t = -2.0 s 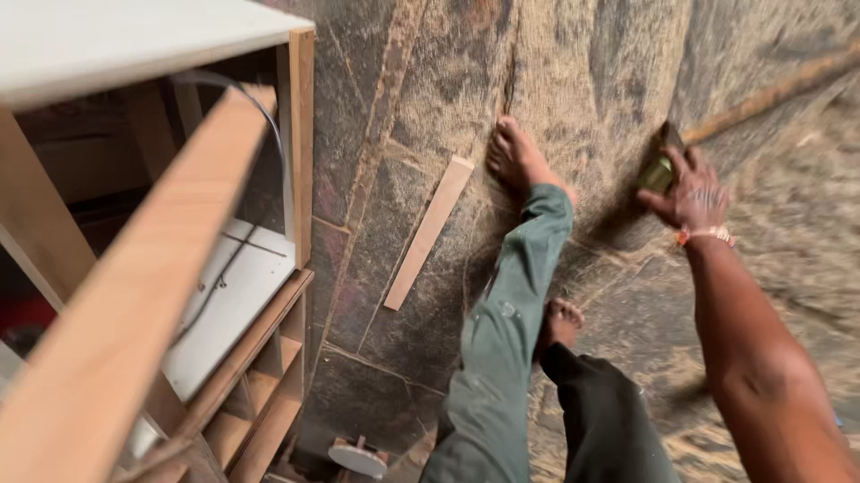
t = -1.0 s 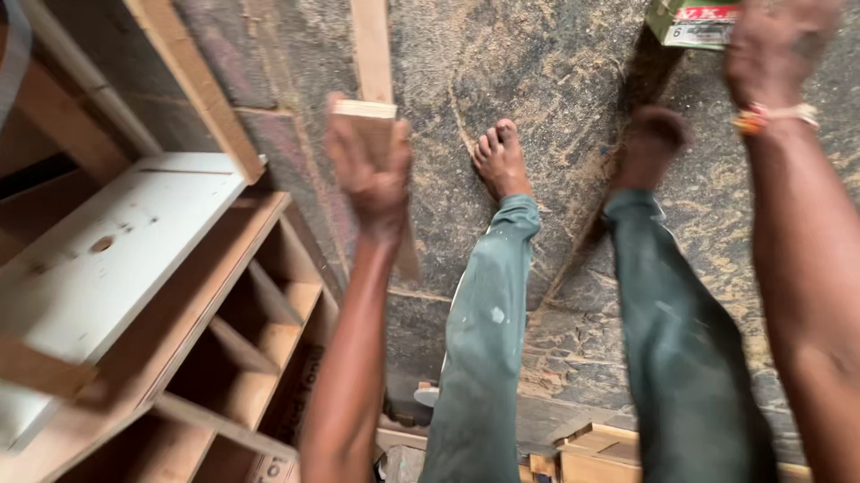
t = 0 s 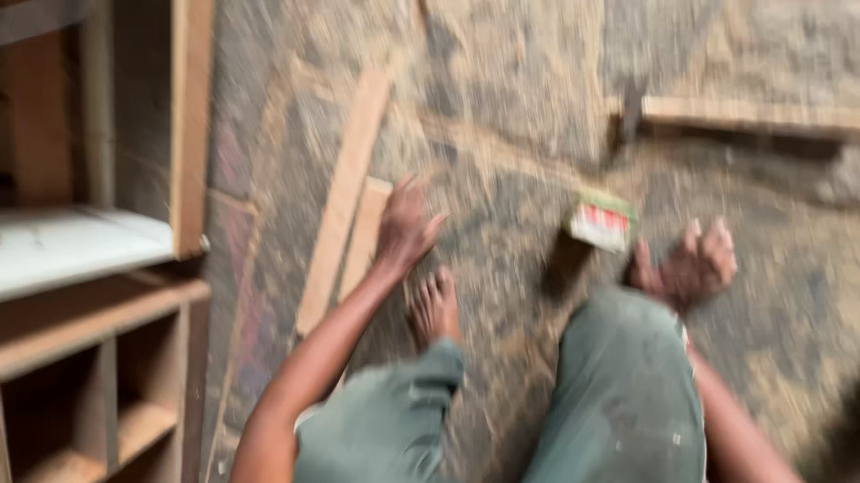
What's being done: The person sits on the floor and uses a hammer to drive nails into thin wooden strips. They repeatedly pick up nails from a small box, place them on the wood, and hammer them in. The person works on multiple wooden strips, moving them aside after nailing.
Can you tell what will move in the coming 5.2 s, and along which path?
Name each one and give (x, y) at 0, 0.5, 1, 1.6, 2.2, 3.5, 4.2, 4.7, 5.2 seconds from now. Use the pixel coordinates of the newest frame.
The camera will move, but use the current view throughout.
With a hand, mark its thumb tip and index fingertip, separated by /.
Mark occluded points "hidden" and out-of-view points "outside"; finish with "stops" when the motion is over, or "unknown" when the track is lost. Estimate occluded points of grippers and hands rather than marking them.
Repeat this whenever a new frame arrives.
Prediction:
green plastic nail container: (597, 225) (571, 188) (501, 202) (517, 185) (498, 194) (492, 62) stops
green lid with red and white label: (603, 219) (581, 181) (589, 127) (609, 127) stops
hammer with wooden handle: (732, 114) (732, 114) (732, 114) (732, 114) (732, 114) (753, 52) (736, 86) (632, 161) (430, 194)
left hand: (448, 215)/(427, 175) (548, 179)/(577, 148) (496, 210)/(499, 176) (492, 196)/(521, 155) (481, 209)/(508, 167) (509, 150)/(508, 147) (547, 128)/(550, 135) (377, 160)/(385, 157) (348, 105)/(341, 96)
right hand: (608, 207)/(647, 191) (568, 220)/(593, 158) (566, 160)/(561, 131) (547, 148)/(534, 167) (502, 191)/(496, 182) (781, 100)/(807, 63) (763, 140)/(780, 132) (624, 211)/(626, 207) (446, 251)/(447, 216)

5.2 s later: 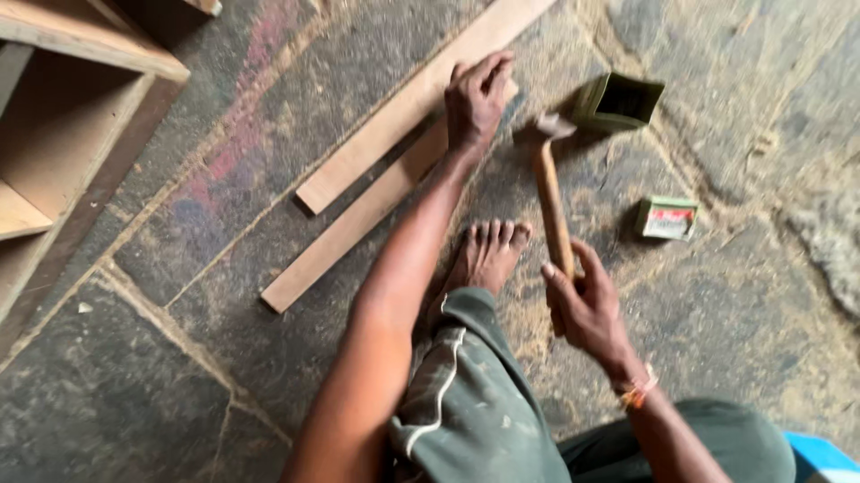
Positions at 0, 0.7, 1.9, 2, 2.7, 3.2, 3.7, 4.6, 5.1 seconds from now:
plywood strip with dark marks on its edge: (390, 192) (404, 200) (408, 199) (410, 200) (408, 210) (406, 219) (410, 207) stops
hammer with wooden handle: (552, 208) (548, 141) (561, 128) (558, 131) (566, 160) (560, 158) (588, 164) (604, 139) (578, 164)
left hand: (505, 68)/(506, 54) (509, 81)/(505, 59) (533, 111)/(498, 70) (516, 120)/(499, 78) (512, 142)/(492, 106) stops
right hand: (547, 273)/(556, 238) (565, 221)/(574, 210) (574, 208)/(580, 208) (571, 213)/(578, 209) (577, 225)/(579, 229) (575, 226)/(575, 233) (587, 223)/(587, 233) (605, 217)/(607, 223) (586, 214)/(586, 226)

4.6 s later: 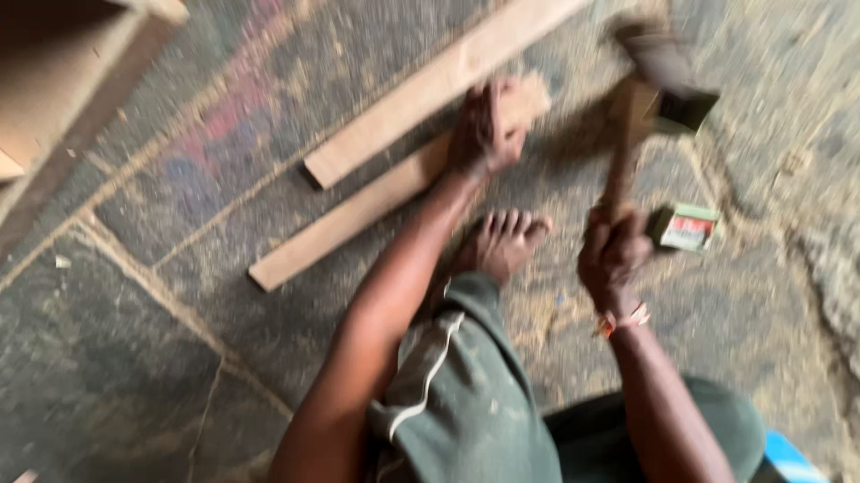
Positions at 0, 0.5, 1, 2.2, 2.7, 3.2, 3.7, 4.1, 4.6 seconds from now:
plywood strip with dark marks on its edge: (399, 184) (397, 181) (400, 165) (402, 186) (402, 186) (402, 186) (402, 186) (402, 186) (395, 182)
hammer with wooden handle: (628, 141) (595, 164) (599, 150) (730, 254) (721, 248) (649, 209) (596, 199) (575, 184) (595, 172)
left hand: (516, 121)/(504, 85) (516, 121)/(503, 84) (518, 130)/(510, 89) (647, 191)/(639, 190) (648, 210)/(649, 203) (552, 104)/(560, 95) (542, 97)/(558, 74) (544, 98)/(551, 74) (527, 123)/(522, 92)
right hand: (604, 214)/(604, 219) (584, 209)/(583, 220) (582, 205)/(580, 212) (690, 323)/(690, 324) (682, 317)/(691, 318) (630, 283)/(625, 292) (591, 264)/(601, 272) (575, 249)/(587, 262) (585, 240)/(595, 251)

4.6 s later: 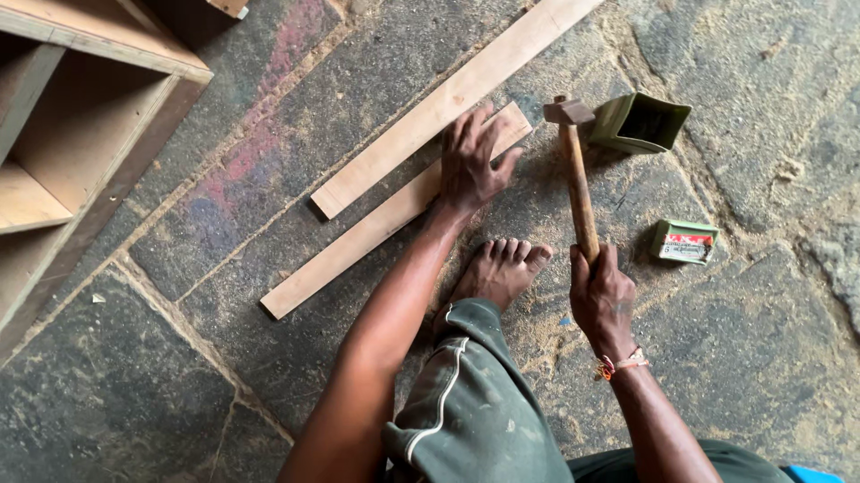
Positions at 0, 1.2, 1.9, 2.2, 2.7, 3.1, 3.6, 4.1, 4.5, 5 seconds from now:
plywood strip with dark marks on its edge: (396, 211) (389, 217) (393, 216) (393, 220) (390, 214) (390, 218) (199, 158) (378, 234) (385, 232) (385, 232)
hammer with wooden handle: (579, 188) (567, 188) (603, 168) (564, 178) (547, 171) (571, 205) (580, 214) (580, 204) stops
left hand: (510, 147)/(502, 120) (502, 145)/(497, 127) (496, 148)/(493, 134) (495, 145)/(487, 129) (497, 156)/(483, 137) (470, 186)/(442, 146) (549, 280)/(546, 251) (288, 295)/(310, 293) (406, 234)/(400, 234) (563, 226)/(564, 213)
right hand: (577, 252)/(588, 263) (574, 249)/(586, 256) (589, 234)/(595, 246) (566, 238)/(580, 243) (559, 224)/(572, 237) (573, 254)/(565, 267) (576, 286)/(590, 277) (647, 231)/(647, 224) (641, 214)/(636, 212) (584, 223)/(580, 219)

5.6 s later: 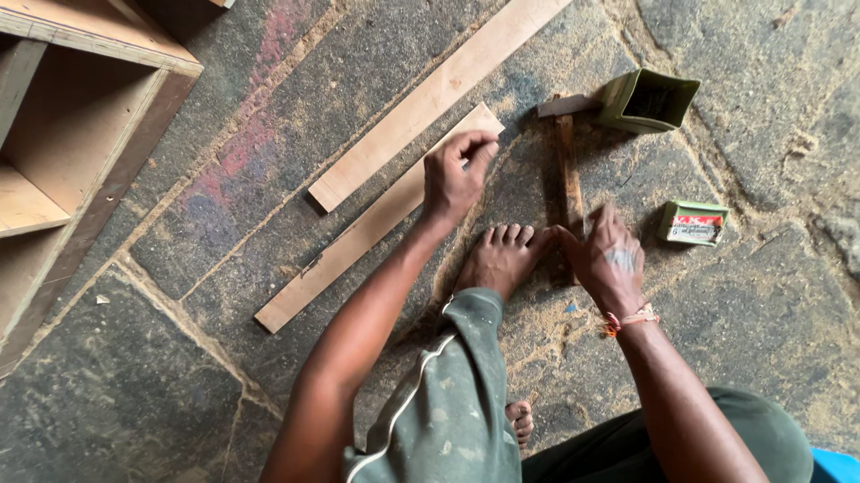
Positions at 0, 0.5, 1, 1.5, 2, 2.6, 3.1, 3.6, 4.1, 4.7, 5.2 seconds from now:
plywood strip with dark marks on its edge: (379, 217) (379, 217) (379, 217) (379, 217) (368, 232) (390, 199) (390, 209) stops
hammer with wooden handle: (570, 181) (564, 189) (534, 200) (536, 192) (547, 191) (555, 169) (569, 166) (580, 185) (603, 154) (589, 154) (562, 177)
left hand: (492, 149)/(494, 147) (487, 131)/(484, 129) (481, 130)/(482, 130) (481, 134)/(480, 135) (471, 155)/(461, 135) (491, 142)/(502, 129) (487, 137)/(493, 116) (489, 141)/(493, 116) (496, 139)/(487, 116) (492, 126)/(479, 109) (495, 146)/(486, 133)
right hand: (559, 229)/(595, 219) (561, 238)/(556, 241) (546, 259)/(560, 251) (543, 251)/(555, 245) (554, 252)/(567, 257) (558, 234)/(571, 236) (568, 226)/(579, 238) (568, 231)/(576, 234) (593, 212)/(599, 224) (584, 210)/(593, 214) (570, 236)/(577, 247)

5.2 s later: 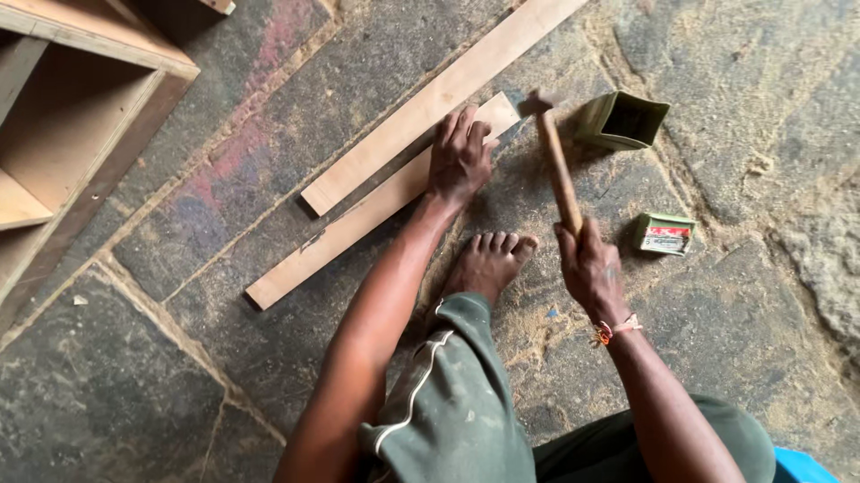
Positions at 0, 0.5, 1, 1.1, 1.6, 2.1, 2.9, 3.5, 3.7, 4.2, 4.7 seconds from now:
plywood strip with dark marks on its edge: (383, 201) (387, 202) (386, 200) (387, 198) (393, 195) (295, 79) stops
plain plywood strip: (445, 94) (445, 94) (445, 94) (445, 94) (445, 94) (445, 94) (416, 144) (416, 149) (416, 149) (398, 173) (390, 181)
hammer with wooden handle: (558, 172) (558, 203) (562, 199) (563, 196) (570, 210) (570, 210) (570, 210) (570, 210) (570, 210) (561, 210) (579, 183)
left hand: (492, 143)/(484, 130) (492, 139)/(476, 114) (428, 190)/(405, 157) (423, 194)/(403, 161) (418, 196)/(413, 177) (423, 76)/(407, 41) (409, 180)/(399, 159) (572, 197)/(574, 190) (556, 187)/(555, 186) (480, 92)/(479, 87) (511, 66)/(511, 63)
right hand: (565, 229)/(572, 240) (559, 250)/(560, 255) (556, 258)/(582, 250) (556, 257)/(581, 251) (624, 213)/(628, 220) (652, 213)/(652, 211) (638, 185)/(647, 182) (586, 202)/(593, 187) (578, 202)/(597, 188) (559, 266)/(581, 255) (566, 244)/(569, 247)

